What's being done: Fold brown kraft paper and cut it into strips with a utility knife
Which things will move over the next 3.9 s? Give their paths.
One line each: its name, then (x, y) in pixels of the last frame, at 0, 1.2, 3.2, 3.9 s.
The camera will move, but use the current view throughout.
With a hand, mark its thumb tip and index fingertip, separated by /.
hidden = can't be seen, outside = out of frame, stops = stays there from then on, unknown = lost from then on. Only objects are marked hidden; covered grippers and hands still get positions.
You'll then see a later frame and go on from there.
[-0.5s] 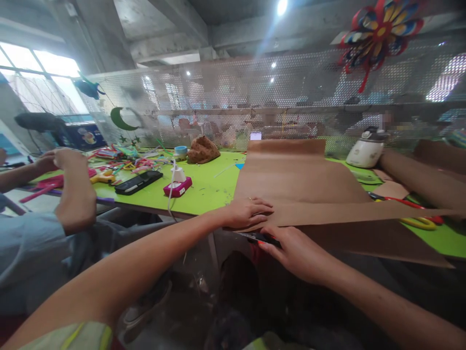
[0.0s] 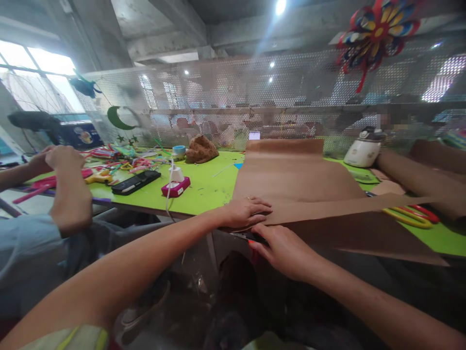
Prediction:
red and black utility knife: (253, 238) (302, 177) (302, 177) (322, 167)
large brown kraft paper sheet: (291, 178) (287, 184) (291, 196) (297, 196)
brown kraft paper strip: (339, 208) (304, 219) hidden outside
left hand: (266, 219)/(273, 213) (265, 218)/(270, 198) (255, 205)/(258, 193) (264, 239)/(270, 206)
right hand: (253, 245)/(251, 240) (311, 165)/(311, 165) unknown

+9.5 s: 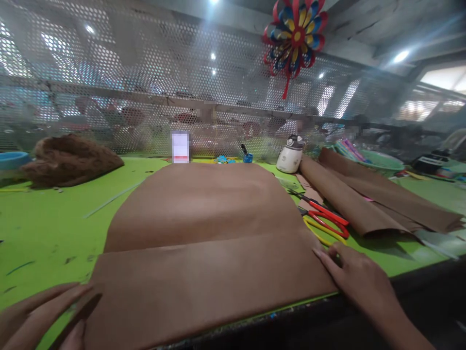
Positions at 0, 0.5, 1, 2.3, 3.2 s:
large brown kraft paper sheet: (208, 243) (226, 246) (237, 245) (232, 256) (227, 246)
right hand: (317, 253)/(329, 260) (318, 261)/(330, 260) (319, 257)/(321, 257) outside/(265, 314) (319, 307)/(309, 277)

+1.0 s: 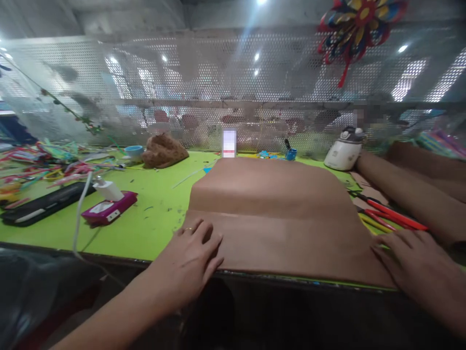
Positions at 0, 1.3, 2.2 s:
left hand: (220, 254)/(222, 243) (248, 259)/(252, 254) (248, 240)/(245, 231)
right hand: (374, 250)/(376, 253) (320, 317)/(305, 272) (366, 286)/(357, 261)

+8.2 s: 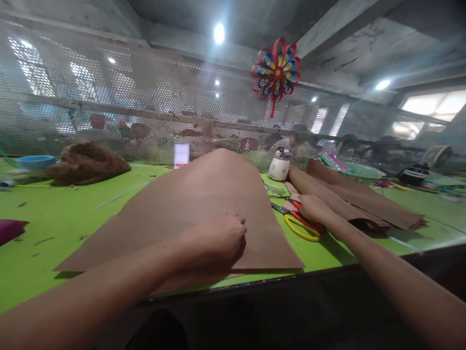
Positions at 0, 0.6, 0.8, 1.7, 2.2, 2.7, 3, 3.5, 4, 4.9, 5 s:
red and black utility knife: (295, 203) (311, 224) (307, 228) (324, 250) (340, 282) (339, 295) (341, 296) (336, 296) (330, 303) (309, 300) (307, 300)
large brown kraft paper sheet: (200, 209) (207, 212) (205, 211) (207, 216) (209, 219) stops
left hand: (241, 248)/(235, 253) (263, 240)/(249, 231) (262, 239)/(248, 230) (251, 226)/(245, 230) (267, 242)/(263, 244) (279, 272)/(285, 252) (279, 273)/(285, 253) (278, 272)/(284, 254) (277, 267)/(284, 254) stops
right hand: (292, 206)/(296, 203) (318, 230)/(305, 220) (321, 231)/(306, 222) (328, 254)/(311, 243) (346, 291)/(320, 270) (348, 309)/(320, 279) (352, 312)/(326, 281) (342, 309)/(316, 280) (331, 312)/(308, 282) (306, 308)/(289, 283) (303, 307)/(286, 282)

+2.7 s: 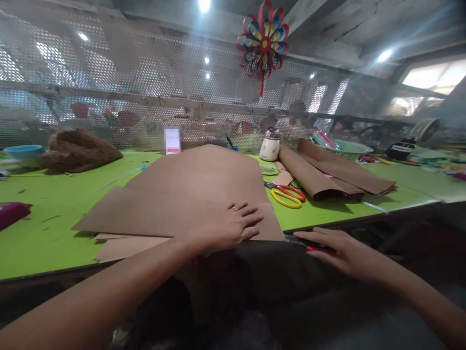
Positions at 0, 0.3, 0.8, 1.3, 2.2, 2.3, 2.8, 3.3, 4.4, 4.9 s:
red and black utility knife: (306, 244) (307, 245) (302, 245) (296, 248) (280, 246) (279, 246) (290, 241) (295, 242) (278, 246) (258, 248)
left hand: (259, 232)/(266, 218) (259, 232)/(266, 219) (258, 232)/(265, 219) (257, 228)/(265, 220) (256, 227)/(264, 220) (256, 227)/(264, 220) (269, 226)/(274, 220) (235, 225)/(239, 227) (230, 226)/(238, 222) (230, 227)/(238, 223)
right hand: (312, 254)/(294, 236) (315, 256)/(298, 237) (307, 254)/(290, 237) (297, 256)/(283, 238) (278, 254)/(267, 240) (275, 254)/(265, 239) (288, 250)/(277, 236) (294, 251)/(281, 237) (276, 255)/(263, 239) (256, 258)/(245, 242)

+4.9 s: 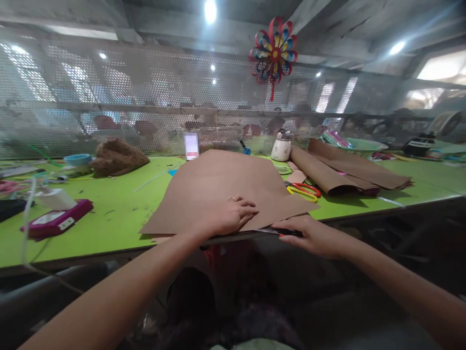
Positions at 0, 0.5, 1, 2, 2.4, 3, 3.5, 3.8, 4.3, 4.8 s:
red and black utility knife: (282, 232) (267, 233) (270, 237) (256, 243) (243, 246) (222, 255) (222, 255) (212, 258) (202, 260) (190, 262)
left hand: (255, 216)/(261, 214) (254, 216)/(259, 215) (252, 215)/(250, 218) (212, 227)/(221, 221) (212, 227)/(221, 221) (211, 227)/(220, 222) (189, 234)/(194, 228) (183, 237)/(192, 226) stops
right hand: (281, 240)/(269, 228) (265, 242)/(253, 230) (270, 247)/(256, 235) (253, 252)/(244, 240) (240, 256)/(231, 242) (219, 263)/(208, 254) (220, 264)/(212, 253) (210, 267)/(201, 257) (199, 269)/(191, 257) (187, 272)/(180, 259)

